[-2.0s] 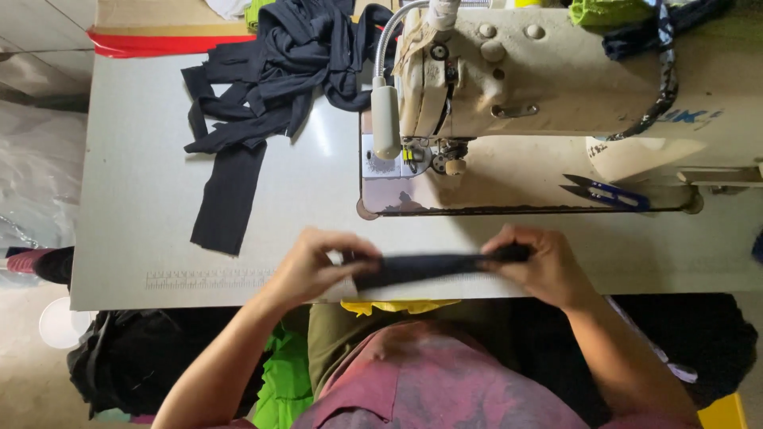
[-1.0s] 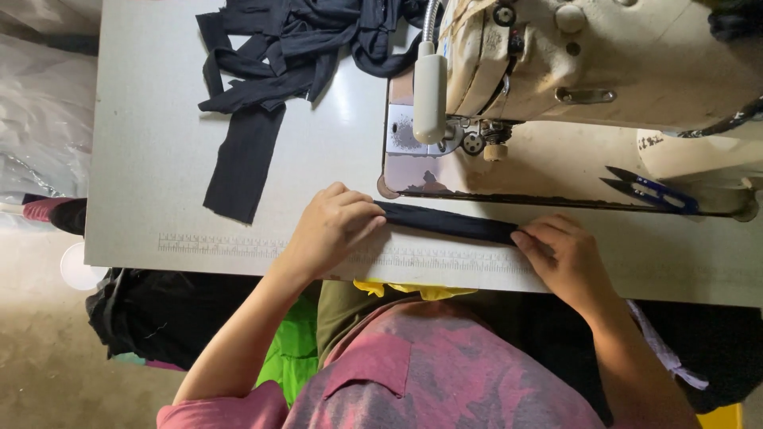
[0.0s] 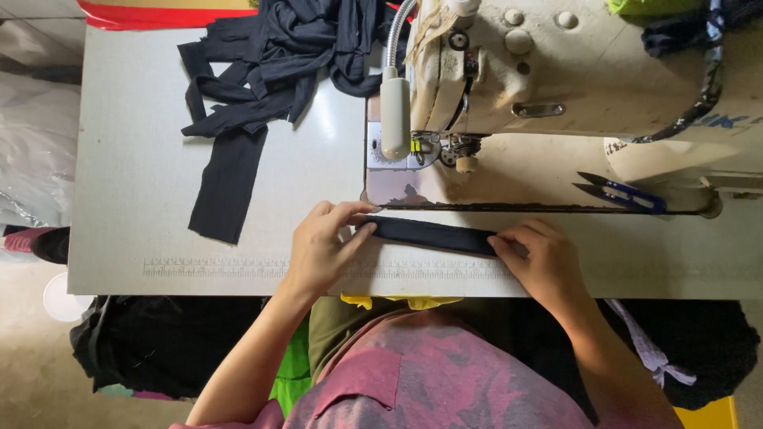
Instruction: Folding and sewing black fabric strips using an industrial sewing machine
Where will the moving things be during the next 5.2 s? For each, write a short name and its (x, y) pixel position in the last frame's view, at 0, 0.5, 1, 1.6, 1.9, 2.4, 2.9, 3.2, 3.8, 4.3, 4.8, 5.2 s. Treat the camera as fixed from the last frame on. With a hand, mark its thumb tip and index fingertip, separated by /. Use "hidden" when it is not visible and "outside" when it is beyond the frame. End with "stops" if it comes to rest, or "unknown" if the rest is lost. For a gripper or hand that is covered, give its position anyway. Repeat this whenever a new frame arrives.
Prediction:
black ribbed fabric strip: (429, 235) (426, 233) (425, 233) (422, 233) (420, 232) (416, 231) (411, 233) (392, 239) (386, 227) (389, 220) (390, 221) (398, 213)
left hand: (369, 230)/(370, 212) (365, 228)/(364, 211) (361, 230)/(361, 212) (359, 227)/(361, 209) (356, 228)/(356, 205) (350, 224)/(345, 197) (358, 209)/(352, 208) (399, 172)/(398, 170) (394, 159)/(388, 168) (397, 156)/(391, 159) (408, 177)/(404, 168) (403, 162)/(385, 161)
right hand: (492, 239)/(499, 239) (490, 241)/(499, 242) (486, 239)/(496, 239) (483, 235)/(495, 236) (483, 236)/(494, 237) (481, 230)/(495, 232) (462, 257)/(453, 243) (401, 239)/(398, 220) (401, 198)/(404, 182) (405, 191)/(409, 177) (677, 209)/(737, 186) (527, 209)/(526, 216)

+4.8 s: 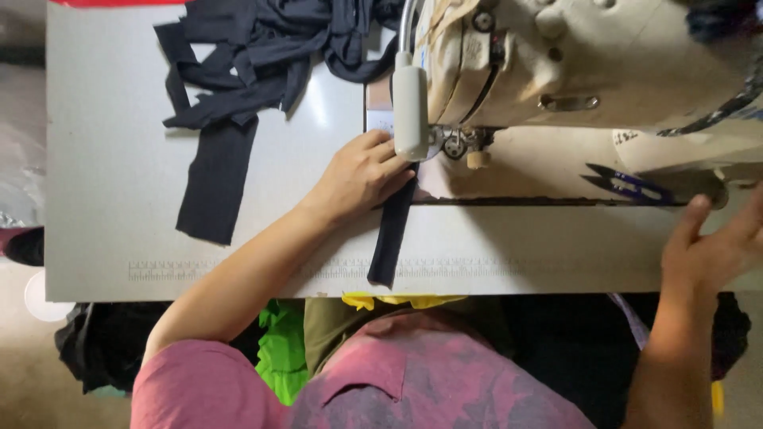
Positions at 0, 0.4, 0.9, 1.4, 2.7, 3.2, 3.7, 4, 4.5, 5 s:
black ribbed fabric strip: (395, 217) (401, 208) (398, 208) (402, 196) (411, 171) (413, 158) hidden hidden hidden hidden
left hand: (413, 169)/(408, 160) (407, 154)/(387, 153) (405, 160)/(403, 146) (398, 147)/(396, 133) (405, 212)/(411, 209) (413, 189)/(415, 185) (401, 151)/(396, 147) (408, 148)/(390, 152) (412, 143)/(392, 149) (219, 220)/(196, 204)
right hand: (693, 201)/(760, 176) (538, 202)/(537, 209) (391, 245)/(401, 202) (407, 214)/(410, 177) (438, 226)/(426, 209) (433, 202)/(411, 185) (557, 191)/(550, 179) (696, 184)/(732, 166) (696, 186)/(732, 169) (551, 245)/(558, 232)

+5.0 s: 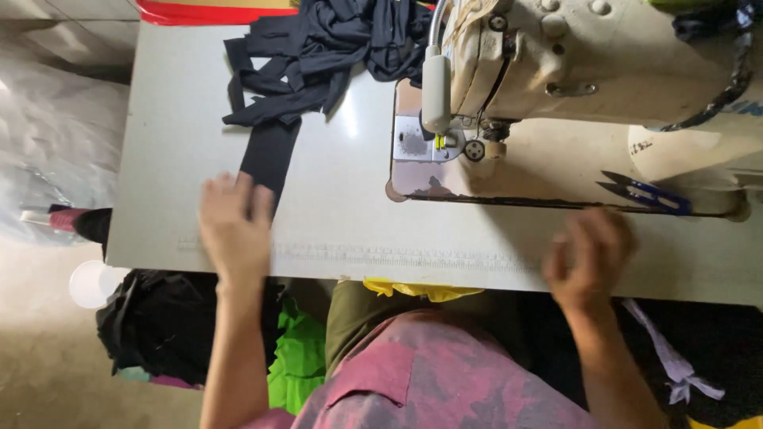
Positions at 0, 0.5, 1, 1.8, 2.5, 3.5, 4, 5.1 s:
black ribbed fabric strip: (268, 161) (330, 208) (362, 222) (286, 142) (304, 156) (402, 254) (399, 250) (418, 214)
black ribbed fabric strip: hidden hidden hidden hidden (191, 153) (213, 132) stops
left hand: (263, 193)/(245, 177) (332, 240)/(320, 240) (327, 237)/(321, 218) (249, 179)/(236, 183) (237, 155)/(235, 151) (349, 262)/(348, 253) (339, 247)/(326, 230) (426, 169)/(417, 171)
right hand: (566, 234)/(573, 221) (399, 262)/(398, 256) (390, 215)/(379, 203) (334, 211)/(331, 201) (358, 188)/(367, 189) (471, 264)/(462, 257) (468, 254)/(463, 248) (432, 190)/(439, 167)

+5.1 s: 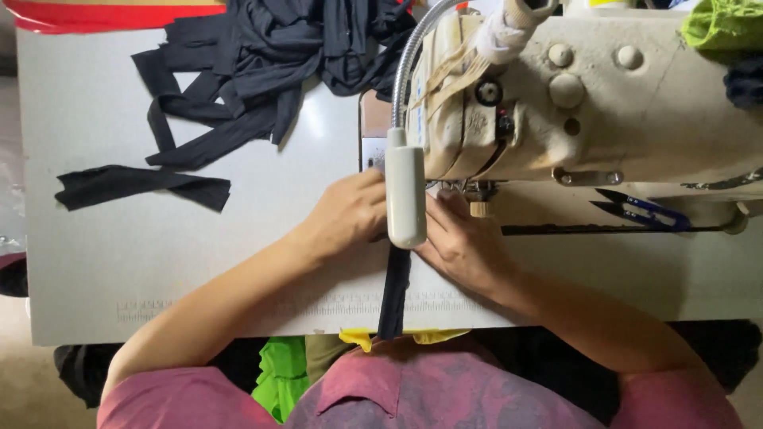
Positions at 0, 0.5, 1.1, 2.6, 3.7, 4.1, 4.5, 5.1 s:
black ribbed fabric strip: (398, 265) (392, 261) (406, 258) (411, 217) (416, 193) (410, 176) (403, 159) (392, 133)
left hand: (404, 211)/(393, 213) (402, 187)/(393, 189) (416, 195)/(397, 200) (389, 236)/(395, 230) (411, 214)/(404, 209) (406, 182)/(403, 172) (401, 172)/(382, 187) (365, 172)/(357, 157)
right hand: (412, 236)/(418, 208) (418, 218)/(417, 183) (725, 239)/(711, 223) (450, 264)/(439, 239) (435, 245)/(413, 227) (454, 223)/(423, 196) (718, 225)/outside (697, 232)/(737, 224)

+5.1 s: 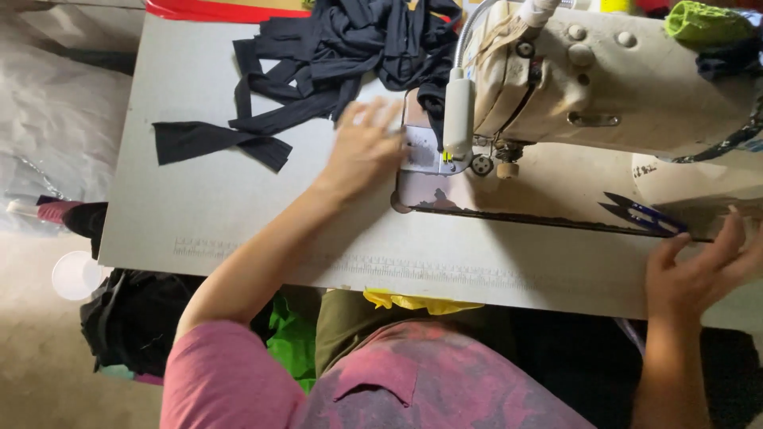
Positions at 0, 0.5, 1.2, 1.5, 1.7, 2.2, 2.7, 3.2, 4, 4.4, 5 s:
black ribbed fabric strip: (222, 141) (238, 158) (319, 169) (400, 205) (411, 218) (403, 237) (420, 252) (439, 249) (443, 236) (445, 237) (443, 245)
left hand: (408, 148)/(405, 134) (298, 178)/(285, 152) (366, 186)/(354, 177) (438, 223)/(443, 212) (447, 222)/(442, 221) (461, 250)/(461, 238) (381, 244)/(376, 238) (392, 239)/(399, 225) (376, 198)/(386, 208) (380, 236)/(392, 228) (385, 238)/(396, 219)
right hand: (694, 228)/(725, 213) (753, 274)/outside outside outside outside (514, 272)/(519, 244) (482, 265)/(478, 253) (522, 264)/(522, 251) (513, 214)/(513, 242) (513, 238)/(509, 233) (506, 243)/(507, 229)

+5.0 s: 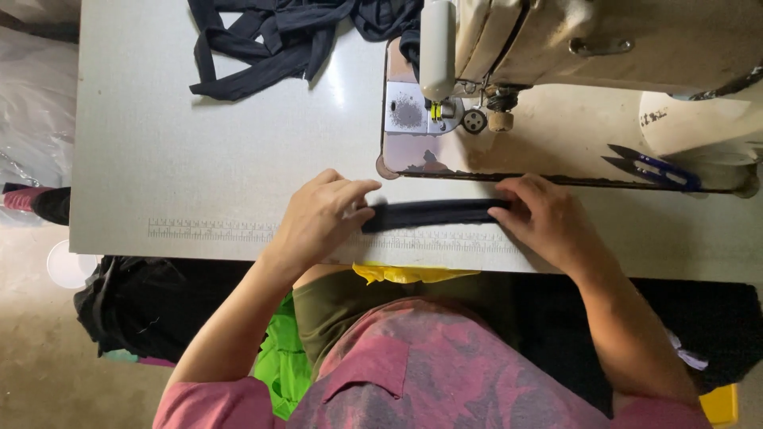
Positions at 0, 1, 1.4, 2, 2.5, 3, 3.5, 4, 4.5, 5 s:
black ribbed fabric strip: (432, 213) (420, 199) (419, 198) (419, 194) (415, 194) (414, 191) (414, 191) (409, 191) (406, 191) (412, 187)
left hand: (367, 210)/(377, 189) (411, 120)/(400, 114) (401, 116)/(392, 117) (403, 116)/(394, 119) (400, 116)/(389, 129) (405, 118)/(391, 121) (406, 110)/(393, 118) (393, 109)/(398, 101) (423, 131)/(417, 134) (424, 132)/(415, 127)
right hand: (498, 208)/(498, 192) (412, 163)/(426, 156) (416, 172)/(426, 161) (430, 161)/(430, 148) (420, 170)/(420, 157) (418, 172)/(423, 160) (418, 174)/(429, 169) (405, 175)/(423, 158) (419, 177)/(439, 144) (423, 175)/(437, 134)

